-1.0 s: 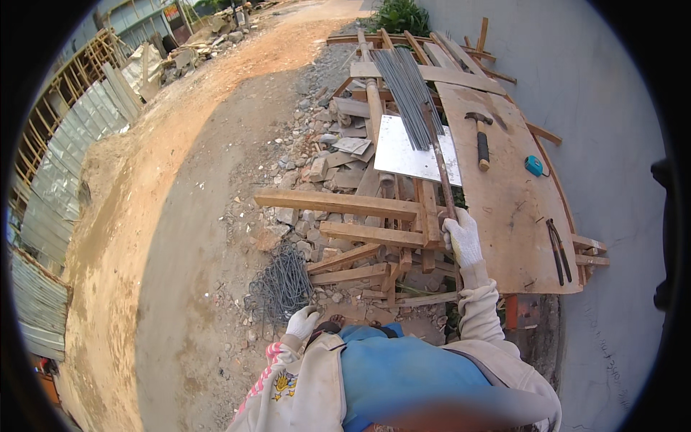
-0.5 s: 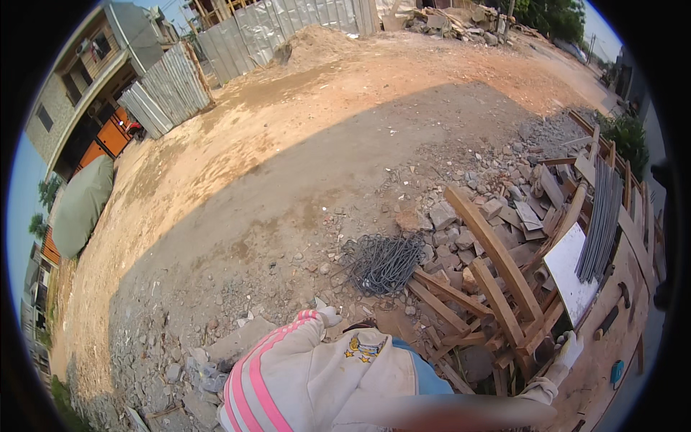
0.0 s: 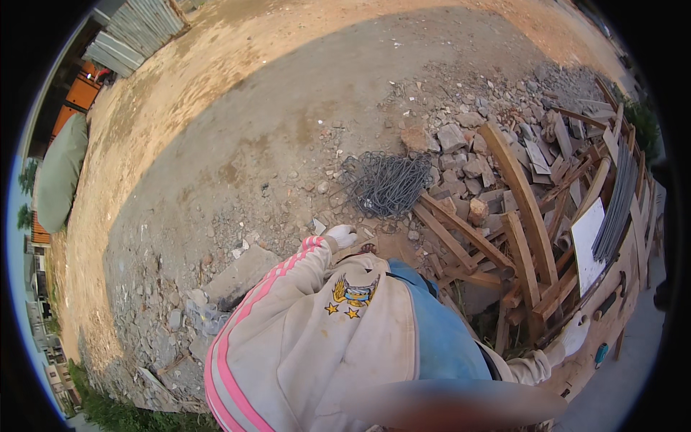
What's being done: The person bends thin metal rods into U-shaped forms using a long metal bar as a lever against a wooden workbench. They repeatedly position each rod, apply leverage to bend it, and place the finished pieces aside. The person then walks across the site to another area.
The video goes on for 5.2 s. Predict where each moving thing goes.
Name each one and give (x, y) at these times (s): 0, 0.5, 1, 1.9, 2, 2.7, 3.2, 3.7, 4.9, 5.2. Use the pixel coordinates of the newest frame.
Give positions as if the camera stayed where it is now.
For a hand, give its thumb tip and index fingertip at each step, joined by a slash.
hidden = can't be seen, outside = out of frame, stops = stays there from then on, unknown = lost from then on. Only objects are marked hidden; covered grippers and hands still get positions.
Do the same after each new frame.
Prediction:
left hand: (356, 237)/(354, 235) (323, 225)/(320, 224) (300, 257)/(301, 260) (260, 204)/(264, 212) (255, 202)/(258, 211) (239, 59)/(241, 62) (240, 75)/(242, 80) (242, 4)/(243, 6) outside outside/(232, 2)
right hand: (578, 313)/(583, 316) (513, 200)/(512, 197) (350, 159)/(353, 159) (266, 100)/(269, 102) (279, 100)/(281, 104) (327, 72)/(328, 76) (305, 13)/(306, 16) (308, 17)/(311, 21) outside outside

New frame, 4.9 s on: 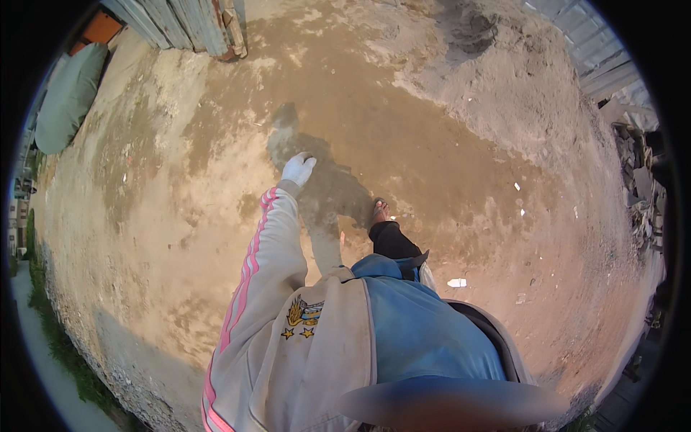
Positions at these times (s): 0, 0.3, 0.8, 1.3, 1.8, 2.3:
left hand: (314, 163)/(312, 160) (317, 188)/(315, 190) (304, 135)/(305, 142) (317, 4)/(315, 8) (294, 46)/(294, 52) outside
right hand: (428, 297)/(427, 300) (442, 181)/(442, 184) (415, 79)/(415, 85) (408, 62)/(411, 68) (373, 16)/(376, 21) outside

